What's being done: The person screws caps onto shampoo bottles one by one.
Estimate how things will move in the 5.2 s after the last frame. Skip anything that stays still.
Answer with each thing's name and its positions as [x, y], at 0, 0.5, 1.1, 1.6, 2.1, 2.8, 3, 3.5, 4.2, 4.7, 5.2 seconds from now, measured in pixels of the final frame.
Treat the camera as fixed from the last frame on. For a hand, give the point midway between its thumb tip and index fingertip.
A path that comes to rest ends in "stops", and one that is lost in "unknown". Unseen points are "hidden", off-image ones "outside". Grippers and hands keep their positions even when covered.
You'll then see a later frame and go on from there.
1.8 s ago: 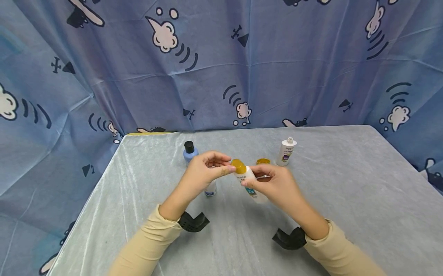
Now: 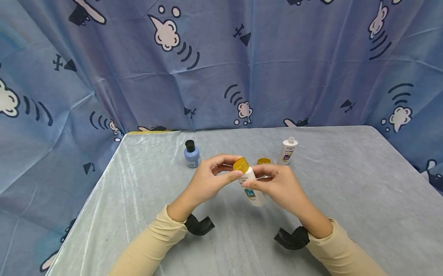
white shampoo bottle with teal label: [251, 188] [251, 192] [251, 197] [249, 181] [245, 147] [230, 143] [229, 148] [230, 155] stops
gold oval bottle cap: [241, 165] [240, 170] [241, 175] [241, 158] [237, 123] [228, 123] [227, 129] [230, 140] stops
left hand: [249, 168] [249, 171] [248, 173] [246, 160] [245, 130] [235, 127] [235, 133] [237, 143] [237, 142] [253, 132] [269, 144]
right hand: [251, 179] [252, 182] [252, 186] [251, 169] [248, 136] [236, 131] [236, 137] [239, 146] [239, 145] [256, 134] [283, 129]

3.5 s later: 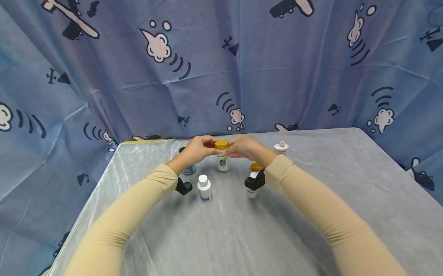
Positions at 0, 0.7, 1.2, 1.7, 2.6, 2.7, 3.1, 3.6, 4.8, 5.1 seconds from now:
gold oval bottle cap: [256, 166] [256, 166] [256, 166] [256, 166] [256, 166] [256, 166] [259, 165] [258, 166] [257, 161] [256, 152]
left hand: [229, 148] [229, 147] [244, 137] [259, 148] [266, 159] [266, 159] [266, 163] [266, 165] [265, 162] [265, 152]
right hand: [231, 151] [231, 150] [247, 138] [272, 133] [293, 146] [292, 148] [286, 151] [285, 151] [285, 151] [285, 147]

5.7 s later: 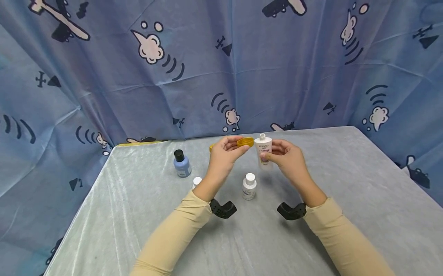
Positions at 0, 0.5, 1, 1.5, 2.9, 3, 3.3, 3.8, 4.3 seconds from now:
white shampoo bottle with purple label: [264, 153] [261, 154] [263, 157] [256, 170] [248, 191] [247, 192] [247, 192] [247, 193] [248, 188]
gold oval bottle cap: [246, 142] [235, 148] [230, 154] [226, 158] [229, 179] [229, 179] [230, 180] [229, 178] [230, 173]
left hand: [254, 142] [243, 146] [235, 154] [232, 157] [236, 176] [236, 176] [237, 177] [237, 178] [235, 169]
right hand: [271, 147] [266, 151] [267, 156] [259, 169] [246, 187] [246, 187] [247, 188] [248, 188] [249, 184]

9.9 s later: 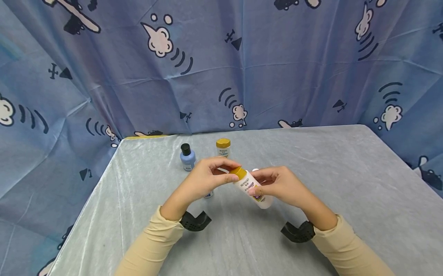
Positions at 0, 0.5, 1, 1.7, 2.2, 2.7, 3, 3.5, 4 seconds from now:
gold oval bottle cap: [238, 173] [239, 177] [236, 165] [236, 165] [237, 165] [239, 162] [239, 163] stops

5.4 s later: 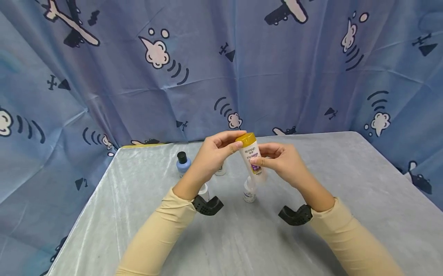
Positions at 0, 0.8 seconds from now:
white shampoo bottle with purple label: [254, 162] [258, 153]
gold oval bottle cap: [246, 140] [259, 138]
left hand: [252, 138] [266, 136]
right hand: [257, 154] [264, 148]

